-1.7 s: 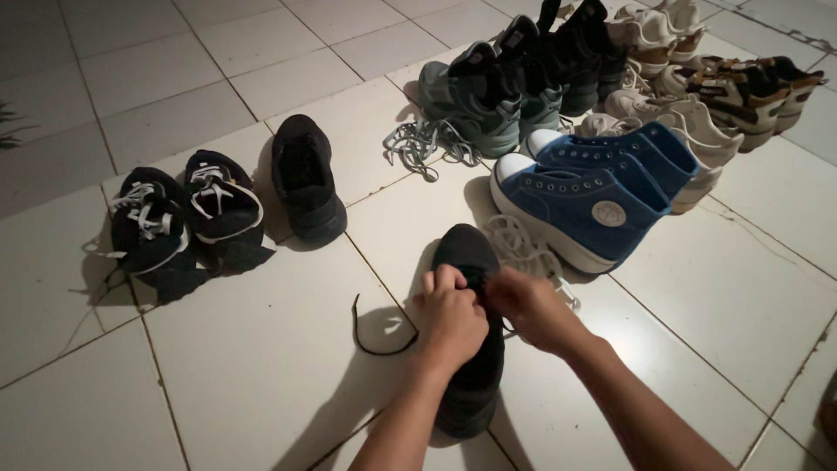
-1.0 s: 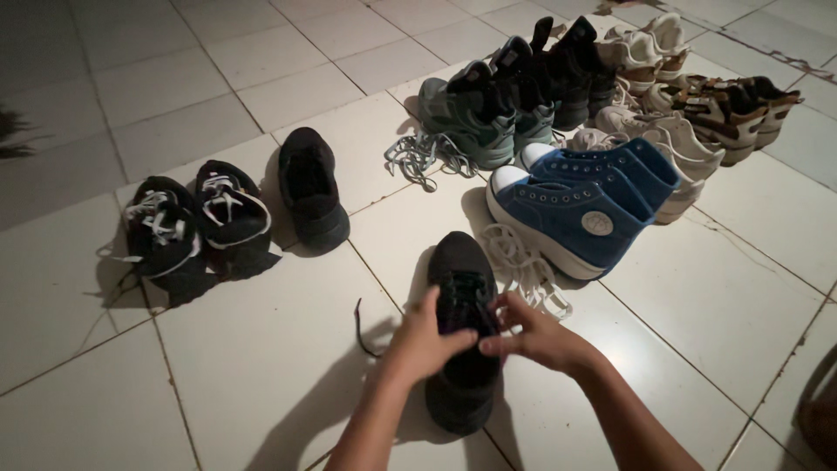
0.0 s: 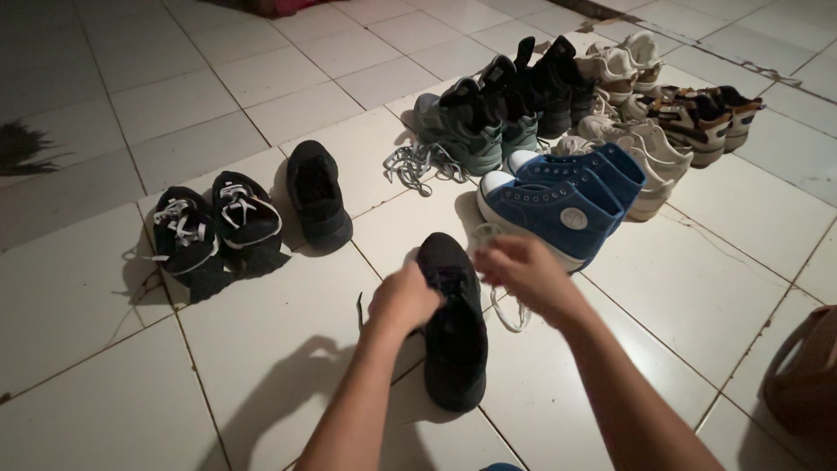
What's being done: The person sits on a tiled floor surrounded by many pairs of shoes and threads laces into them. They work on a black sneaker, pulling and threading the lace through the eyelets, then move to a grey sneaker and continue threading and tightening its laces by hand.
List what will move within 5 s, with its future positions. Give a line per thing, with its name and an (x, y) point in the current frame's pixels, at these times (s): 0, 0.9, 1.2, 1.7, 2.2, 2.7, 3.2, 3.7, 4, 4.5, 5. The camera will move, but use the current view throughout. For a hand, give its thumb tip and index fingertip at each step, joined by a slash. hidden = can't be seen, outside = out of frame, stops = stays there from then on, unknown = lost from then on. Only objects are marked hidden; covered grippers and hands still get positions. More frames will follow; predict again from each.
black shoelace: (451, 280) (443, 286) (437, 290) (438, 289) (450, 293) (490, 288) (483, 265) (456, 254) (433, 244) (440, 300) (440, 296)
left hand: (448, 291)/(428, 281) (453, 321)/(440, 311) (441, 327)/(426, 307) (431, 324)/(412, 323) (463, 265)/(444, 287) (421, 305)/(419, 305) (456, 264)/(456, 257) (455, 192)/(480, 223) (398, 190)/(419, 216) (315, 264)/(321, 277) (408, 314)/(408, 287)
right hand: (483, 261)/(475, 270) (475, 325)/(474, 308) (456, 331)/(452, 295) (459, 332)/(451, 303) (447, 306)/(437, 292) (573, 234)/(566, 250) (525, 219)/(515, 221) (460, 280)/(451, 257) (471, 253)/(462, 263) (594, 233)/(582, 252) (487, 314)/(473, 286)

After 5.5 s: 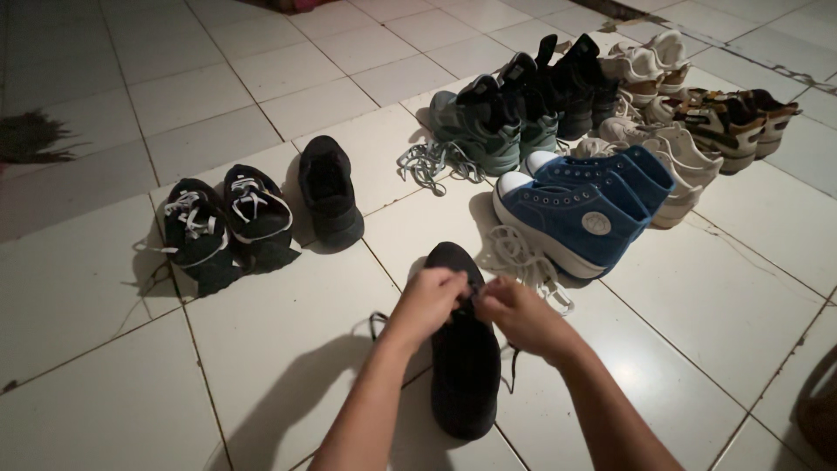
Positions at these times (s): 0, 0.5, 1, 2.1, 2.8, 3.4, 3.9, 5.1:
black sneaker: (463, 343) (463, 343) (463, 343) (470, 335) (463, 307) (423, 277) (415, 296) (446, 329)
black shoelace: (471, 296) (483, 276) (463, 311) (466, 301) (464, 289) (465, 292) (481, 316) (462, 310)
left hand: (460, 278)/(462, 294) (477, 253)/(488, 262) (386, 273)/(364, 297) (460, 336)/(459, 334) (476, 314)/(467, 329) (408, 270)/(408, 268) (401, 285)/(405, 292) (442, 336)/(435, 336)
right hand: (484, 303)/(480, 311) (492, 267)/(479, 271) (571, 272)/(564, 293) (493, 320)/(488, 320) (479, 331)/(484, 299) (556, 330)/(542, 335) (606, 334)/(616, 362) (483, 309)/(477, 308)

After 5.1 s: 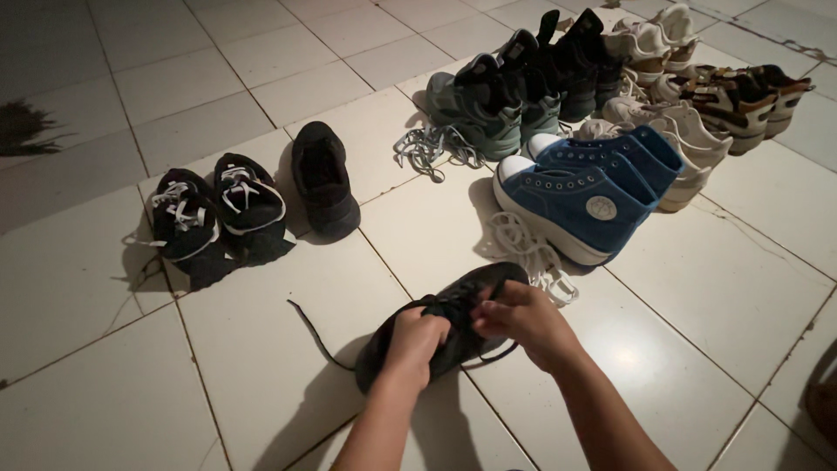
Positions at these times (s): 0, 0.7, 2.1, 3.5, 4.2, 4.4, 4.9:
black sneaker: (449, 324) (454, 332) (450, 324) (449, 330) (439, 302) stops
black shoelace: (464, 304) (450, 310) (461, 303) (444, 301) (443, 283) (438, 280) (450, 289)
left hand: (444, 330)/(437, 331) (449, 337)/(450, 323) (443, 324)/(438, 322) (443, 339)/(450, 317) (439, 322)/(435, 304) (438, 316)/(432, 301) (443, 316)/(436, 307)
right hand: (486, 303)/(480, 301) (459, 315)/(458, 309) (472, 305)/(474, 303) (453, 316)/(453, 308) (447, 327)/(446, 301) (452, 321)/(454, 300) (455, 313)/(454, 306)

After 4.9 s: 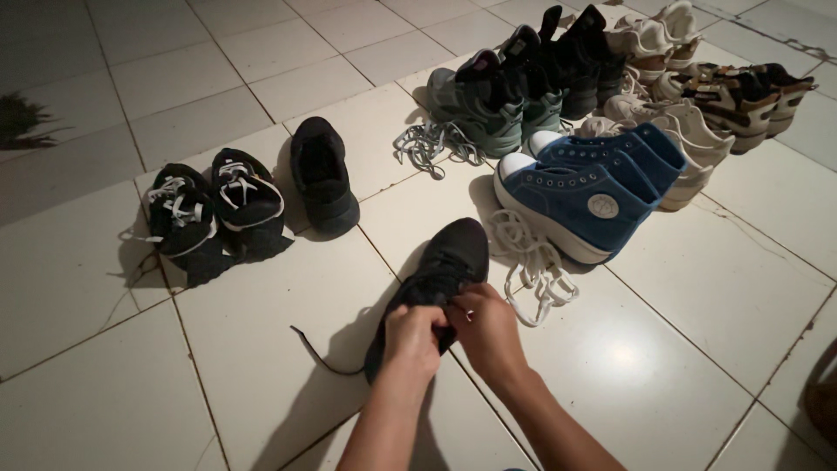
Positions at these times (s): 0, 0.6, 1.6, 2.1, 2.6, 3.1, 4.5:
black sneaker: (434, 294) (425, 286) (437, 317) (440, 317) (435, 317) (435, 317) (442, 310)
black shoelace: (449, 285) (466, 277) (440, 279) (431, 269) (469, 298) (460, 281) (451, 282)
left hand: (441, 313)/(434, 304) (420, 298)/(402, 308) (429, 295)/(426, 285) (418, 261)/(411, 266) (463, 223)/(473, 236) (441, 229)/(444, 239) (443, 317)/(423, 294)
right hand: (454, 310)/(453, 303) (556, 276)/(550, 279) (473, 303)/(474, 305) (476, 303)/(477, 311) (463, 268)/(457, 251) (476, 228)/(475, 200) (462, 292)/(459, 286)

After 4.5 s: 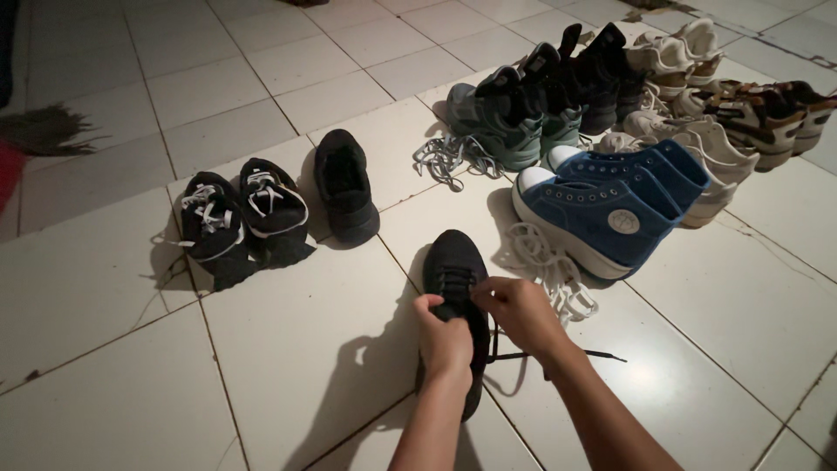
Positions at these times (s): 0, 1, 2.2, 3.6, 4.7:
left hand: (459, 325)/(440, 302) (460, 316)/(444, 297) (456, 312)/(443, 293) (448, 326)/(445, 315) (417, 272)/(418, 274)
right hand: (480, 301)/(476, 294) (482, 309)/(478, 303) (489, 305)/(485, 302) (470, 317)/(467, 310) (467, 354)/(490, 291)

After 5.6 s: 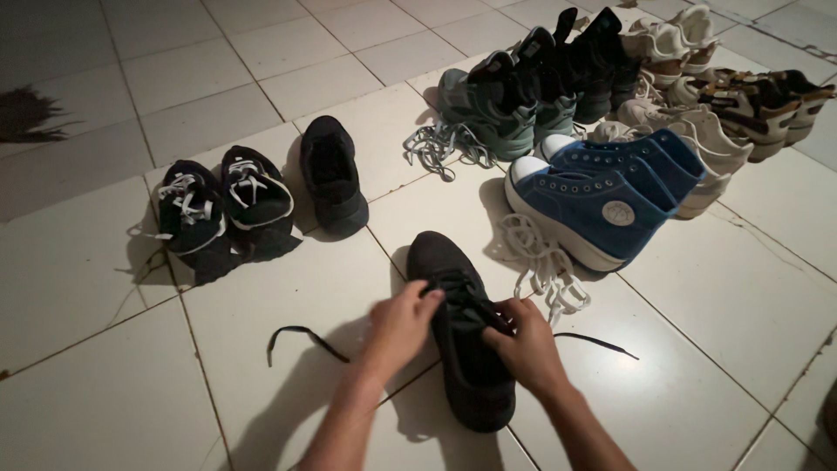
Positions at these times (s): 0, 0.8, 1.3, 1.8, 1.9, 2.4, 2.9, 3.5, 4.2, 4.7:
black sneaker: (460, 330) (471, 334) (479, 329) stops
black shoelace: (454, 292) (483, 307) (477, 296) (488, 308) (481, 307) (506, 304) (524, 232) (513, 265) (512, 276) (511, 276)
left hand: (431, 296)/(418, 291) (471, 350)/(461, 311) (454, 328)/(454, 325) (455, 326)/(442, 316) (422, 313)/(422, 309) (375, 307)/(375, 286) (491, 222)/(495, 234) (467, 270)/(449, 251) (507, 318)/(490, 322) (500, 328)/(489, 316)
right hand: (492, 327)/(497, 311) (511, 319)/(509, 316) (516, 313)/(513, 312) (526, 327)/(527, 325) (535, 326)/(532, 325) (612, 316)/(599, 315) (578, 261)/(572, 260) (556, 310)/(548, 306) (513, 308)/(522, 315) (508, 307)/(512, 311)

